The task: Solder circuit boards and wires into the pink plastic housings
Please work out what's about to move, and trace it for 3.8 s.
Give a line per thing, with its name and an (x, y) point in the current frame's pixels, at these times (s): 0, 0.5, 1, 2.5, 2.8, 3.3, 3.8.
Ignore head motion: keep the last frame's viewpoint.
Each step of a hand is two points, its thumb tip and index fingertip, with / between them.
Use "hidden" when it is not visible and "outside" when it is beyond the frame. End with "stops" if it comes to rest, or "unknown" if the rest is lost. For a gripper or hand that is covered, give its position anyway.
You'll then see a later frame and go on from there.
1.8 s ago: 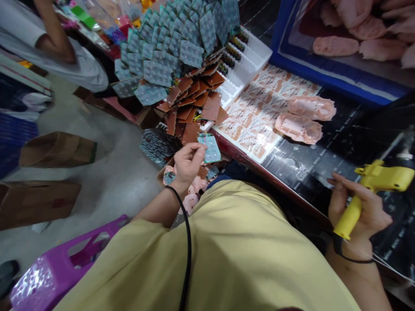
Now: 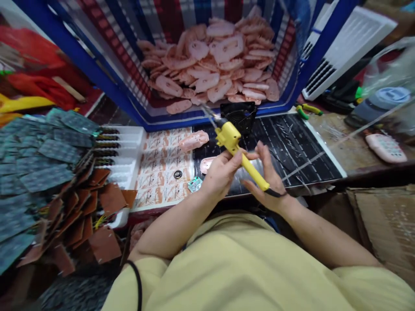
yellow soldering gun: (231, 141) (210, 149) (218, 147) (243, 144) (229, 149) (236, 157) (231, 151)
pink plastic housing: (207, 165) (207, 165) (207, 165) (207, 165) (221, 167) (224, 174) (219, 176)
green and brown circuit board with wires: (195, 184) (195, 184) (195, 184) (203, 193) (204, 192) (204, 193) (202, 196)
left hand: (244, 152)/(243, 156) (227, 162)/(226, 159) (233, 154)/(232, 156) (195, 193)/(199, 192) (196, 192)/(199, 193) (196, 193)/(198, 196) (210, 176)/(204, 177)

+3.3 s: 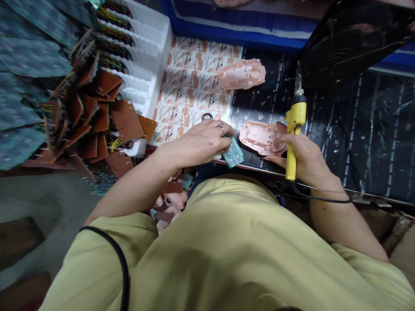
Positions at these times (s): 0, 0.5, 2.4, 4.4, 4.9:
yellow soldering gun: (296, 120) (312, 108) (379, 164) (328, 142) (334, 145)
pink plastic housing: (263, 137) (274, 137) (270, 140) (267, 141) (262, 147)
green and brown circuit board with wires: (232, 152) (239, 160) (233, 156) (231, 162) (232, 165)
left hand: (222, 148)/(223, 152) (259, 137)/(244, 134) (248, 137)/(246, 139) (254, 139)/(251, 140) (253, 138)/(250, 142)
right hand: (267, 157)/(274, 145) (262, 153)/(274, 137) outside/(390, 151) (294, 164)/(297, 158) (293, 173)/(302, 164)

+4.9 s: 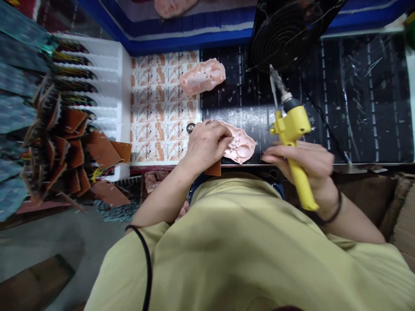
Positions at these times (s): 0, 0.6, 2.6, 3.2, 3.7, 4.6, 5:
yellow soldering gun: (292, 129) (280, 169) (279, 111) (243, 98) (247, 99) (273, 117) (270, 126)
green and brown circuit board with wires: hidden hidden hidden (70, 160) (146, 140) (238, 135) (236, 139)
left hand: (228, 138)/(227, 141) (227, 140)/(226, 145) (134, 154)/(127, 146) (83, 159)/(75, 134) (109, 132)/(104, 99) (241, 135)/(230, 137) (238, 144)/(230, 140)
right hand: (265, 164)/(267, 155) (279, 181)/(286, 182) (256, 155)/(259, 138) (236, 132)/(232, 129) (235, 139)/(229, 133) (248, 144)/(240, 149) (247, 149)/(236, 152)

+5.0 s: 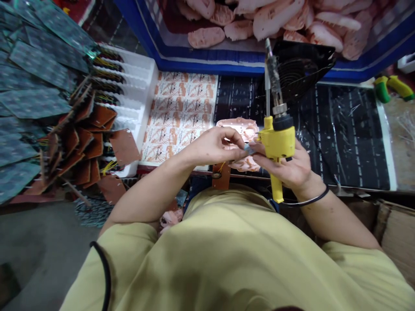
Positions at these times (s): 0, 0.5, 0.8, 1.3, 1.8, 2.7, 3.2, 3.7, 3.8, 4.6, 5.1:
yellow soldering gun: (278, 143) (271, 125) (279, 135) (259, 110) (318, 145) (293, 148) (291, 148) (298, 147) (302, 149) (294, 157) (278, 155)
green and brown circuit board with wires: (247, 150) (241, 152) (223, 148) (209, 152) (209, 155) (211, 155) (209, 154) (209, 156) stops
left hand: (250, 155)/(241, 151) (248, 137)/(233, 140) (241, 112)/(227, 122) (231, 130)/(233, 131) (234, 133)/(235, 135) (234, 132)/(236, 133) (235, 130)/(235, 132) (234, 131)/(233, 131) (232, 130)/(232, 131) (234, 136)/(233, 137) (234, 136)/(232, 138)
right hand: (254, 161)/(246, 162) (250, 153)/(251, 145) (250, 162)/(256, 154) (249, 138)/(246, 127) (312, 165)/(329, 136) (284, 162)/(295, 159) (285, 163)/(299, 157) (295, 159)/(313, 142) (295, 162)/(311, 152) (289, 169)/(305, 151) (273, 172)/(285, 168)

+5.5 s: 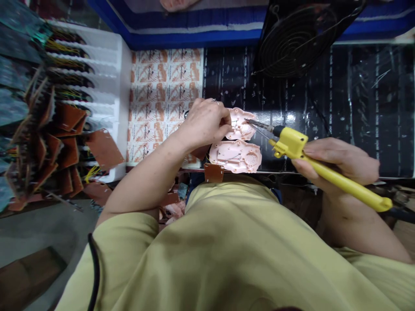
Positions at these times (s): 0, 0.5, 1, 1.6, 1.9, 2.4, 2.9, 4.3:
yellow soldering gun: (293, 145) (301, 142) (332, 142) (323, 142) (324, 138) (362, 120) (380, 108) (375, 104)
pink plastic housing: (235, 155) (235, 155) (258, 173) hidden hidden hidden hidden hidden
pink plastic housing: (236, 124) (235, 122) (260, 156) (172, 183) (169, 189) hidden hidden hidden
pink plastic housing: (178, 3) (178, 3) (178, 3) (178, 3) (178, 3) (178, 3) (178, 3) outside
green and brown circuit board with wires: (200, 153) (199, 152) (188, 182) (175, 217) hidden hidden hidden hidden
left hand: (228, 126)/(227, 129) (227, 135)/(235, 110) (239, 177)/(257, 140) (172, 205)/(170, 175) (169, 206)/(165, 183) (149, 99)/(173, 115) outside (180, 9)/outside
right hand: (289, 162)/(307, 155) (270, 173)/(275, 160) (276, 175)/(294, 162) (280, 166)/(289, 162) (281, 163)/(289, 159) (305, 145)/(319, 140) (318, 129)/(335, 123) (319, 128)/(331, 122)

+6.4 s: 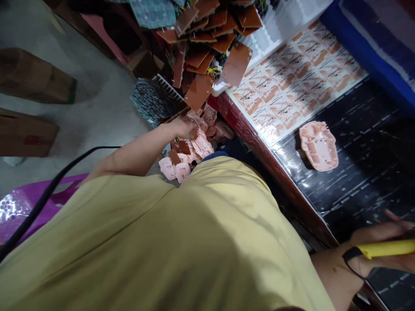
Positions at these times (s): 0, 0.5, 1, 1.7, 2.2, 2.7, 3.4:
yellow soldering gun: hidden hidden outside outside outside outside (387, 202)
pink plastic housing: (201, 143) (201, 143) (222, 150) (284, 127) stops
green and brown circuit board with wires: (184, 146) (184, 144) (202, 131) (287, 101) stops
left hand: (193, 137)/(196, 130) (190, 138)/(190, 138) (214, 123)/(207, 123) (339, 51)/(326, 51) (368, 16)/(362, 16) outside (349, 185)/(332, 183)

